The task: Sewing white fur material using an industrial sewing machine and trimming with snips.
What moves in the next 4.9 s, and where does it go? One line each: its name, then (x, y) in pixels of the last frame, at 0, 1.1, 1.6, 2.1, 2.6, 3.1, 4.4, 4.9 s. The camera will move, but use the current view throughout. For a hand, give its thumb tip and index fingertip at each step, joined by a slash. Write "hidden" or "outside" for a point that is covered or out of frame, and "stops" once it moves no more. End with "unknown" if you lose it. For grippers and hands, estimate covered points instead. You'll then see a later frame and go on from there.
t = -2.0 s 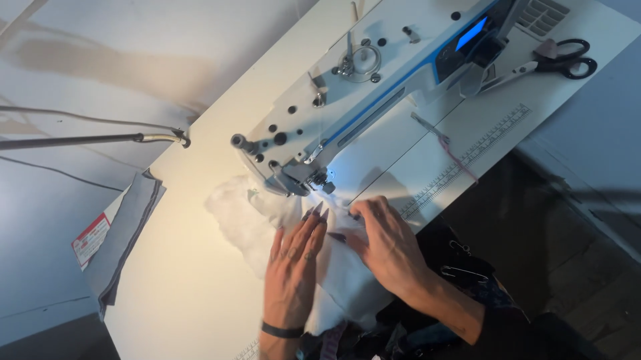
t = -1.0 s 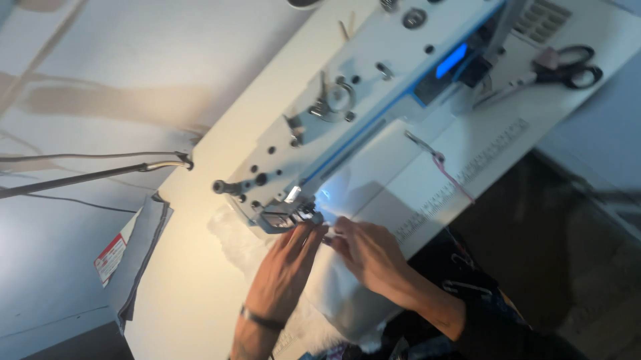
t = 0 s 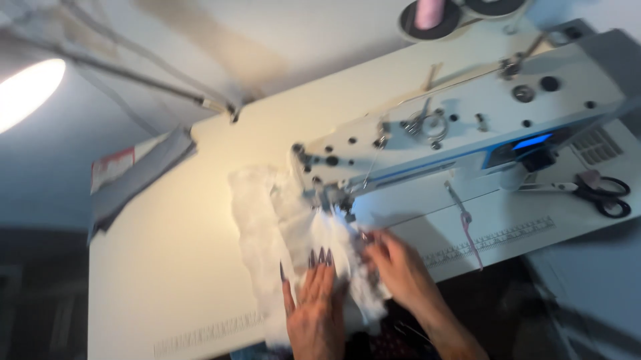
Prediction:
white fur fabric piece: (301, 255) (308, 253) (298, 253) (289, 271) (288, 279) (282, 271) (293, 261) (288, 251)
left hand: (345, 294)/(330, 267) (327, 303)/(332, 269) (336, 271)/(332, 244) (328, 282)/(321, 258) (333, 288)/(332, 261) (345, 289)/(334, 259) (283, 202)/(266, 185) (248, 216)/(240, 215)
right hand: (370, 253)/(364, 239) (352, 271)/(345, 240) (356, 275)/(348, 251) (347, 292)/(343, 278) (356, 325)/(347, 303) (355, 332)/(350, 307) (354, 307)/(347, 288) (368, 304)/(358, 285)

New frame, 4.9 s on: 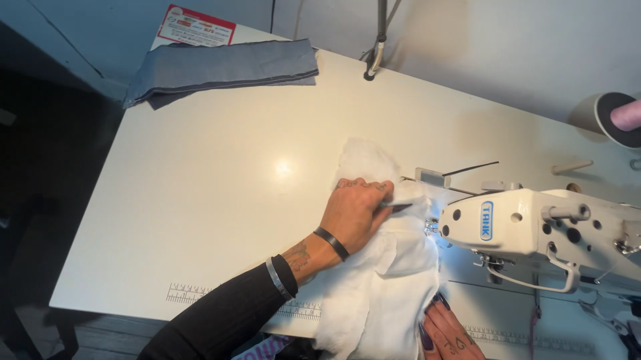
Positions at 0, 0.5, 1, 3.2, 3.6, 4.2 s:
white fur fabric piece: (383, 255) (388, 249) (396, 265) (404, 275) (398, 301) (391, 327)
left hand: (390, 208)/(384, 202) (444, 174)/(438, 149) (457, 205)/(434, 190) (446, 210)/(430, 197) (431, 242)/(417, 231) (427, 285)/(408, 267)
right hand: (423, 340)/(421, 317) (438, 339)/(432, 319) (451, 351)/(442, 328) unknown

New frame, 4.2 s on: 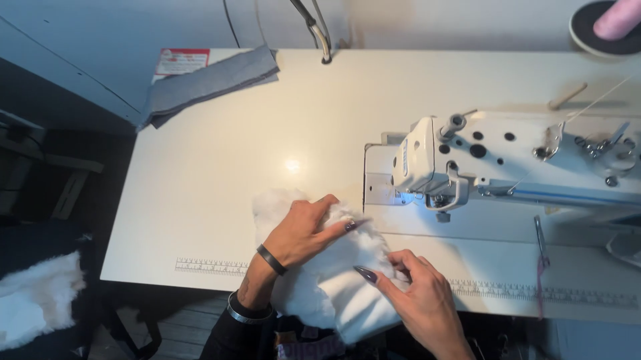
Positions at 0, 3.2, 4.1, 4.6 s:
white fur fabric piece: (329, 268) (357, 317) (255, 310) (226, 105)
left hand: (350, 223)/(342, 213) (364, 284)/(348, 277) (220, 261)/(228, 257) (301, 99)/(302, 77)
right hand: (374, 280)/(388, 263) outside (360, 237)/(352, 246) (281, 312)/(283, 312)

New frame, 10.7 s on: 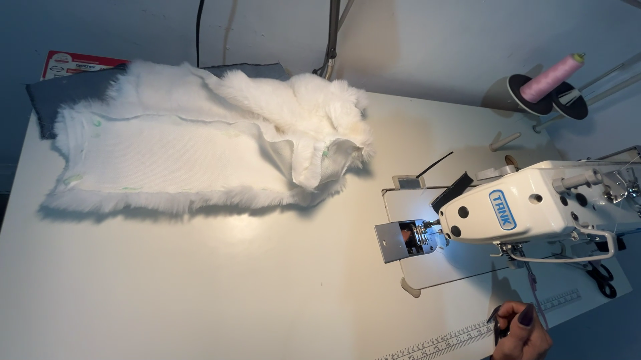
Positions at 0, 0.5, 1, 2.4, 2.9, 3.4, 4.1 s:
right hand: (525, 311)/(498, 316) (530, 314)/(502, 320) (517, 356)/(481, 338) outside outside outside outside

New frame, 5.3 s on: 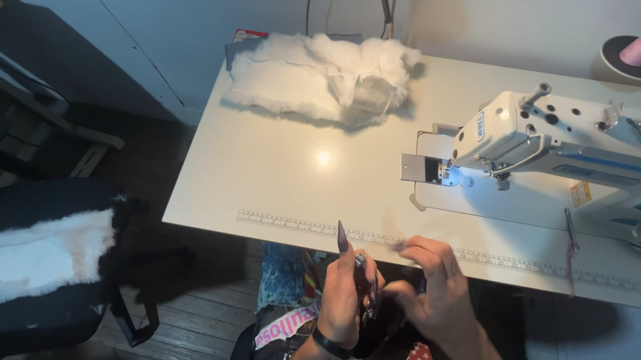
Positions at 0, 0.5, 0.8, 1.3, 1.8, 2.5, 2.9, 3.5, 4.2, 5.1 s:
small metal bobbin case: (361, 262) (389, 237) (403, 225) (395, 220) (386, 215) (383, 234) (385, 239) (376, 231) (376, 226) (385, 204)
left hand: (344, 243)/(370, 283) (417, 207)/(386, 218) (382, 230)/(401, 204) (385, 213)/(405, 206) (375, 231)/(393, 212) (375, 244)/(390, 228) (375, 250)/(391, 234) (370, 243)/(380, 223) (369, 229)/(377, 217) (370, 223)/(383, 209)
right hand: (385, 283)/(403, 257) (415, 222)/(387, 206) (416, 217)/(398, 204) (414, 221)/(386, 209) (398, 223)/(384, 215) (387, 237)/(376, 226) (390, 244)/(377, 237) (382, 230)/(365, 225) (378, 230)/(368, 212) (366, 218)/(369, 206)

